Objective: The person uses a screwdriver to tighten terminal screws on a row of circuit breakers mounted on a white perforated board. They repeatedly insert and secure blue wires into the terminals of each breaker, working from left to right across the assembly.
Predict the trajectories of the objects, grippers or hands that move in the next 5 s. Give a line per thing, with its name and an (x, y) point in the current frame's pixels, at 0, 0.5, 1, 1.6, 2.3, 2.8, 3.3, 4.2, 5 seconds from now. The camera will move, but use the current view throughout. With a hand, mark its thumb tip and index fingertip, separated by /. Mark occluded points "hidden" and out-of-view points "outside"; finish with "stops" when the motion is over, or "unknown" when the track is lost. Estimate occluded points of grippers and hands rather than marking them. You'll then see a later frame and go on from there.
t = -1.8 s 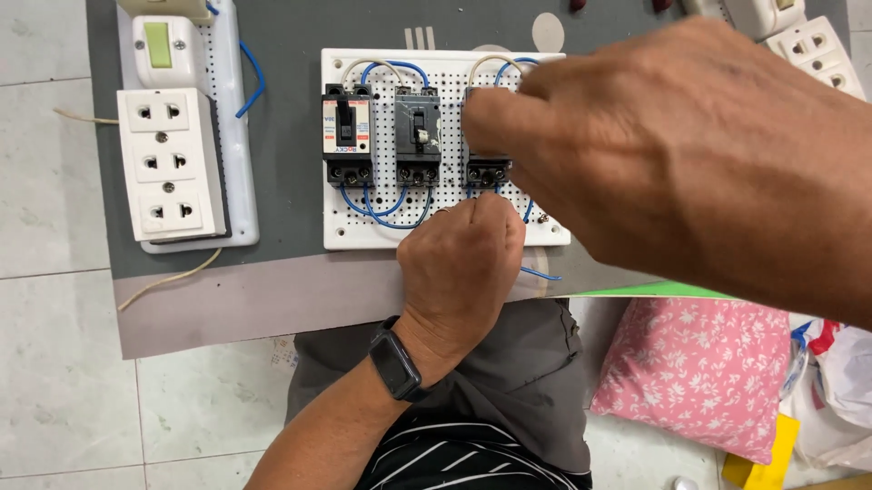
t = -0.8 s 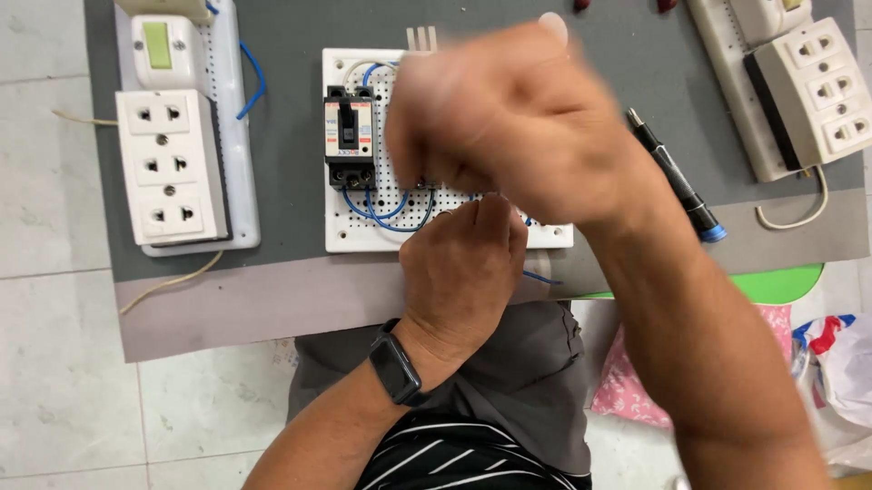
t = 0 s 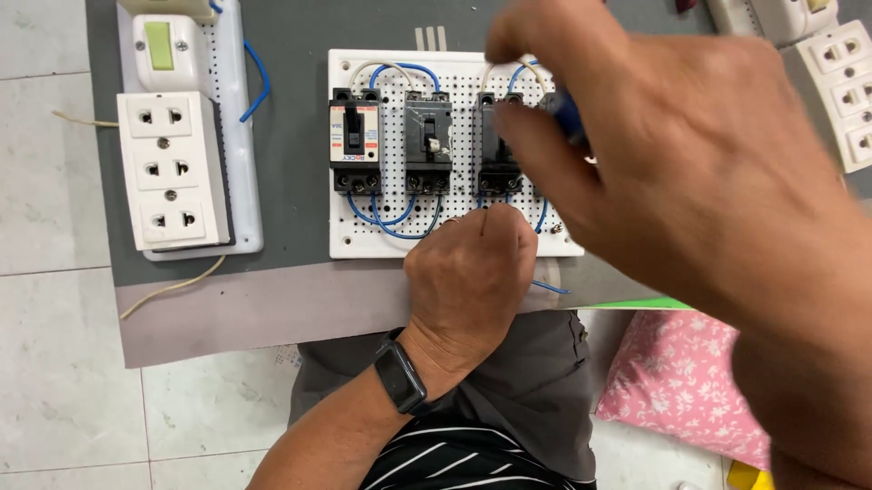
blue-handled screwdriver: (568, 117) (559, 143) (550, 166) (549, 165) (569, 161) (569, 142) (585, 132) (550, 147) (546, 158)

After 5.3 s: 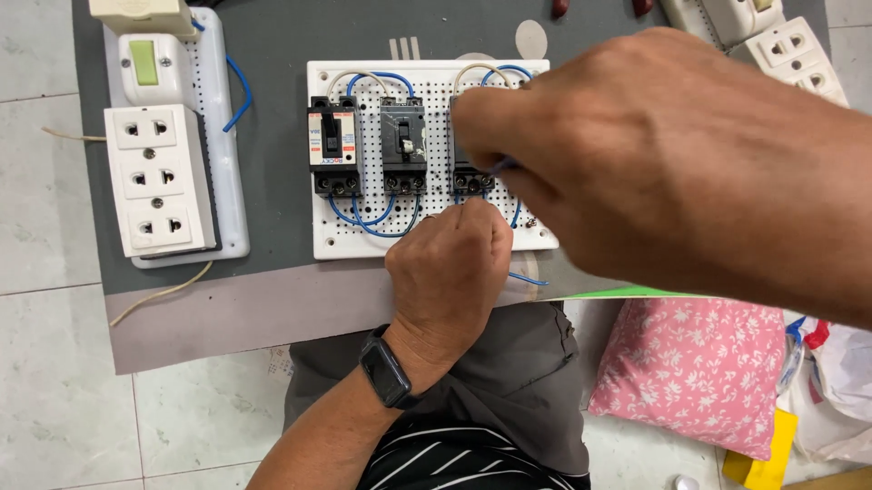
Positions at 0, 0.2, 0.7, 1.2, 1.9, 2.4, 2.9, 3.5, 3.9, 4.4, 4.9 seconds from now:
blue-handled screwdriver: (503, 165) (518, 152) (529, 132) (545, 107) (558, 79) (542, 124) (513, 137) (523, 145) (510, 147) (520, 150) (533, 124)
left hand: (465, 212)/(473, 255) (461, 214)/(473, 251) (465, 213)/(475, 246) (476, 217)/(478, 247) (478, 212)/(477, 241) (476, 206)/(477, 235) (463, 215)/(474, 246) (461, 214)/(474, 244) (467, 208)/(475, 255) (469, 210)/(474, 249) (462, 213)/(474, 245)
right hand: (515, 156)/(536, 165) (492, 157)/(511, 124) (491, 149)/(510, 104) (483, 94)/(464, 65) (467, 35)/(445, 48) (485, 137)/(518, 82) (522, 141)/(479, 98) (513, 143)/(462, 101) (522, 147)/(446, 105) (495, 170)/(467, 102) (486, 116)/(488, 85)

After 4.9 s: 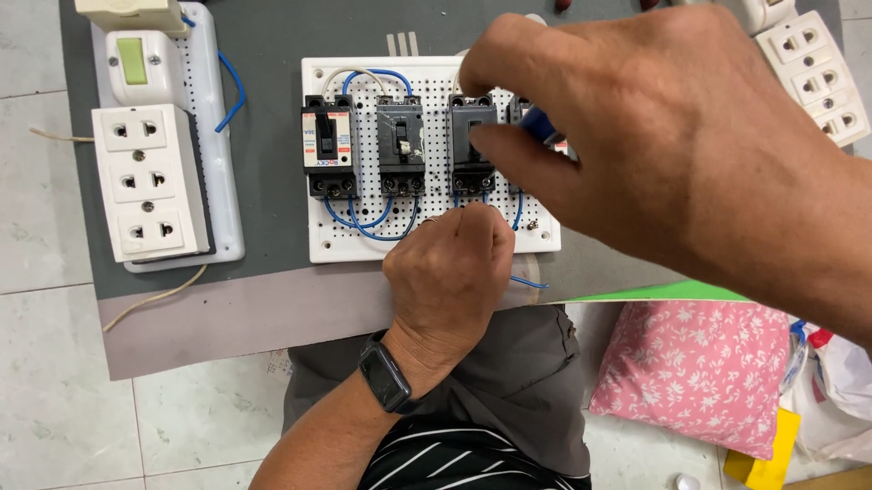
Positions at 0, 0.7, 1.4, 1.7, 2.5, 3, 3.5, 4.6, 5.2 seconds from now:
blue-handled screwdriver: (540, 127) (529, 146) (530, 131) (531, 139) hidden hidden (548, 113) (531, 131) (549, 125)
right hand: (490, 118)/(493, 86) (507, 142)/(474, 116) (477, 127)/(515, 100) (509, 158)/(544, 111) (507, 153)/(528, 148) (481, 162)/(524, 160) (447, 106)/(400, 93) (512, 142)/(520, 112) (510, 134)/(603, 107)

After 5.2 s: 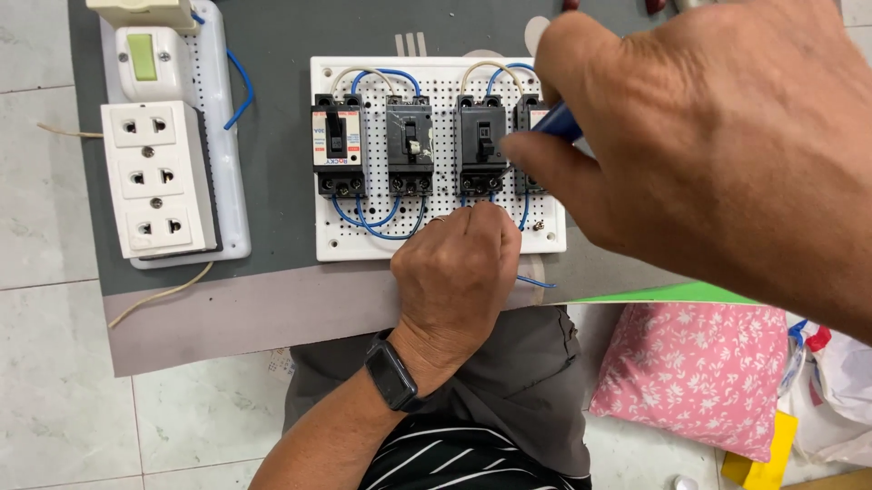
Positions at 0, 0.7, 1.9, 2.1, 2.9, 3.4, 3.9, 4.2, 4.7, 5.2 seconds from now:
blue-handled screwdriver: (559, 124) (528, 127) (548, 106) (554, 100) (549, 149) (616, 161) (635, 80) stops
black precision screwdriver with blue cap: (675, 210) (675, 210) (675, 210) (675, 210) hidden hidden (682, 198) (729, 180) (623, 186) (580, 209)
right hand: (523, 131)/(616, 105) (492, 138)/(605, 121) (482, 36)/(521, 123) (451, 48)/(409, 102) (531, 148)/(513, 93) (593, 161)/(591, 135) (676, 207)/(707, 184) (751, 206)/(770, 201) (665, 148)/(676, 148) (582, 206)/(584, 193)

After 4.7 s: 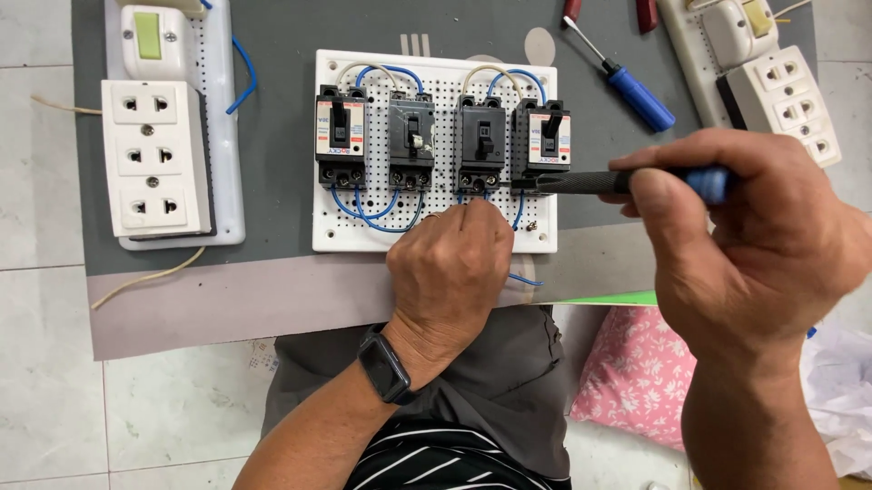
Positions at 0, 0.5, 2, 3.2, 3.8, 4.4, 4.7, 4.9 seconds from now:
black precision screwdriver with blue cap: (613, 182) (575, 199) (520, 151) (540, 147) (553, 140) (531, 156) (524, 166) (525, 140)
right hand: (650, 153)/(661, 154) (573, 204)/(575, 191) (493, 163)/(490, 111) (535, 135)/(482, 110) (551, 123)/(502, 98) (508, 143)/(487, 133) (523, 148)/(437, 88) (490, 127)/(491, 68)

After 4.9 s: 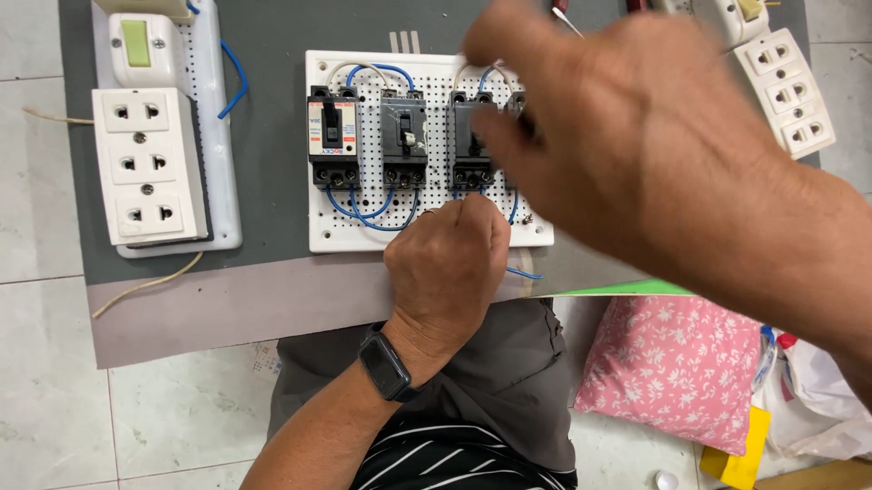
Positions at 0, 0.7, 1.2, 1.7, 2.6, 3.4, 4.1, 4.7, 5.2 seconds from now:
black precision screwdriver with blue cap: (525, 125) (508, 145) (499, 134) (530, 104) (549, 128) (574, 124) (599, 141) (586, 143) (592, 144)
right hand: (489, 117)/(488, 58) (540, 141)/(486, 107) (485, 129)/(457, 99) (488, 104)/(489, 67) (531, 133)/(488, 70) (562, 104)/(531, 66) (594, 127)/(566, 97) (570, 127)/(547, 103) (584, 124)/(558, 90)

